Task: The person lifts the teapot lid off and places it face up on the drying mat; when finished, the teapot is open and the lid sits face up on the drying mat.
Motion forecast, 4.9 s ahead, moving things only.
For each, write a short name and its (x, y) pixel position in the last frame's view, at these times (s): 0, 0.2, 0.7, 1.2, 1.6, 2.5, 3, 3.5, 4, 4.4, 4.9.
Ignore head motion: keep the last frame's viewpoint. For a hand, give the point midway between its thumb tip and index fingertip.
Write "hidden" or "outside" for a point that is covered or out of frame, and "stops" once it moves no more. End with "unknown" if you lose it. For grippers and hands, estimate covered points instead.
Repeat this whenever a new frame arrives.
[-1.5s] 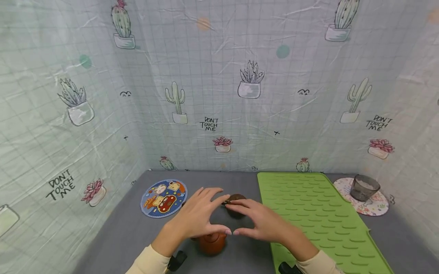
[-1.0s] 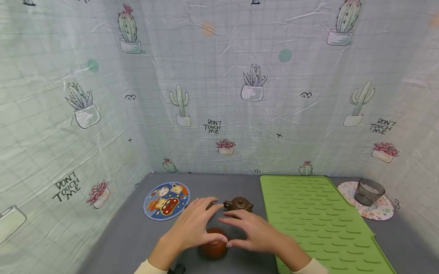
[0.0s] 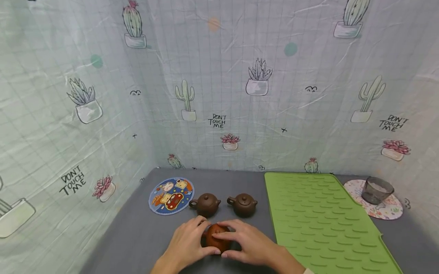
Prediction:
red-orange clay teapot lid: (217, 232) (217, 232) (217, 232) (219, 231) (232, 227) (256, 223) (269, 225) (280, 228) (290, 237) (292, 246) (296, 252)
right hand: (215, 246) (214, 246) (216, 244) (218, 241) (231, 231) (257, 227) (270, 231) (281, 235) (290, 242) (293, 253) (297, 257)

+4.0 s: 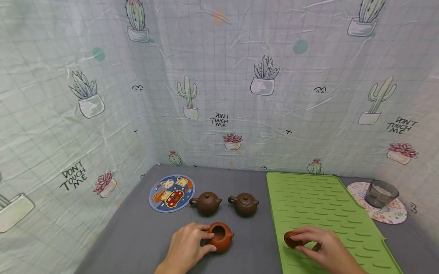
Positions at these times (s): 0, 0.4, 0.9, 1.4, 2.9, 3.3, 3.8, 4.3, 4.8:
red-orange clay teapot lid: (292, 240) (295, 248) (298, 255) (297, 255) (297, 253) stops
left hand: (214, 243) (213, 243) (214, 243) (214, 242) (214, 243) (214, 242) (215, 241) (221, 232) (229, 220)
right hand: (292, 245) (295, 256) (299, 260) (297, 261) (296, 259) (297, 254) (295, 249) (290, 235) (276, 221)

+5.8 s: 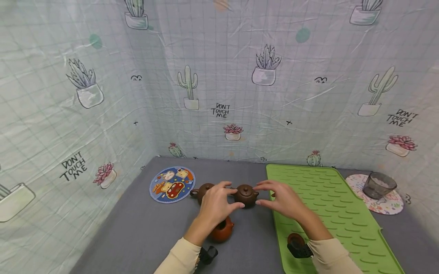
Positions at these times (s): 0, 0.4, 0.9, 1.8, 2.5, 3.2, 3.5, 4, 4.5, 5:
dark brown clay teapot lid: (246, 190) (246, 190) (246, 190) (245, 189) (246, 189) (247, 188) (249, 188) (251, 186) (257, 185) (264, 185)
right hand: (254, 197) (250, 198) (245, 197) (245, 197) (245, 197) (246, 196) (247, 192) (249, 185) (254, 190) (261, 190)

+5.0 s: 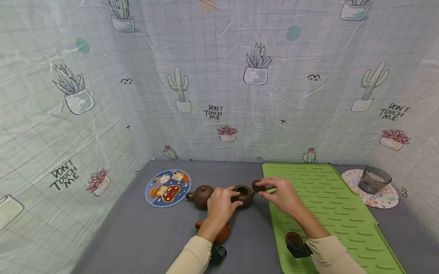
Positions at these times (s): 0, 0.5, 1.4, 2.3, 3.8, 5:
dark brown clay teapot lid: (259, 186) (265, 187) (279, 196) (283, 212) (284, 221) (285, 220)
right hand: (256, 191) (264, 192) (279, 201) (283, 217) (284, 224) (285, 223)

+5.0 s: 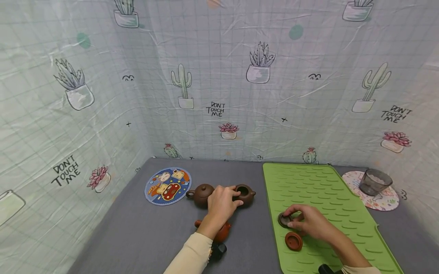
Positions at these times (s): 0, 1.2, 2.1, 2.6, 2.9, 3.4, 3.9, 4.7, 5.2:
left hand: (241, 198) (241, 200) (228, 194) (214, 192) (205, 193) (201, 195) stops
right hand: (285, 223) (286, 224) (284, 222) (273, 205) (254, 198) (223, 196) (205, 192) (203, 196) (202, 196)

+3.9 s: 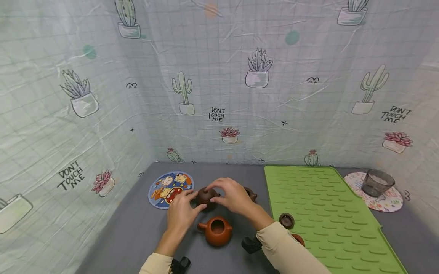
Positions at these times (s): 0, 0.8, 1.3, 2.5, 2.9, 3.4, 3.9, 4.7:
right hand: (207, 196) (206, 200) (205, 200) (205, 195) (204, 194) (204, 188) stops

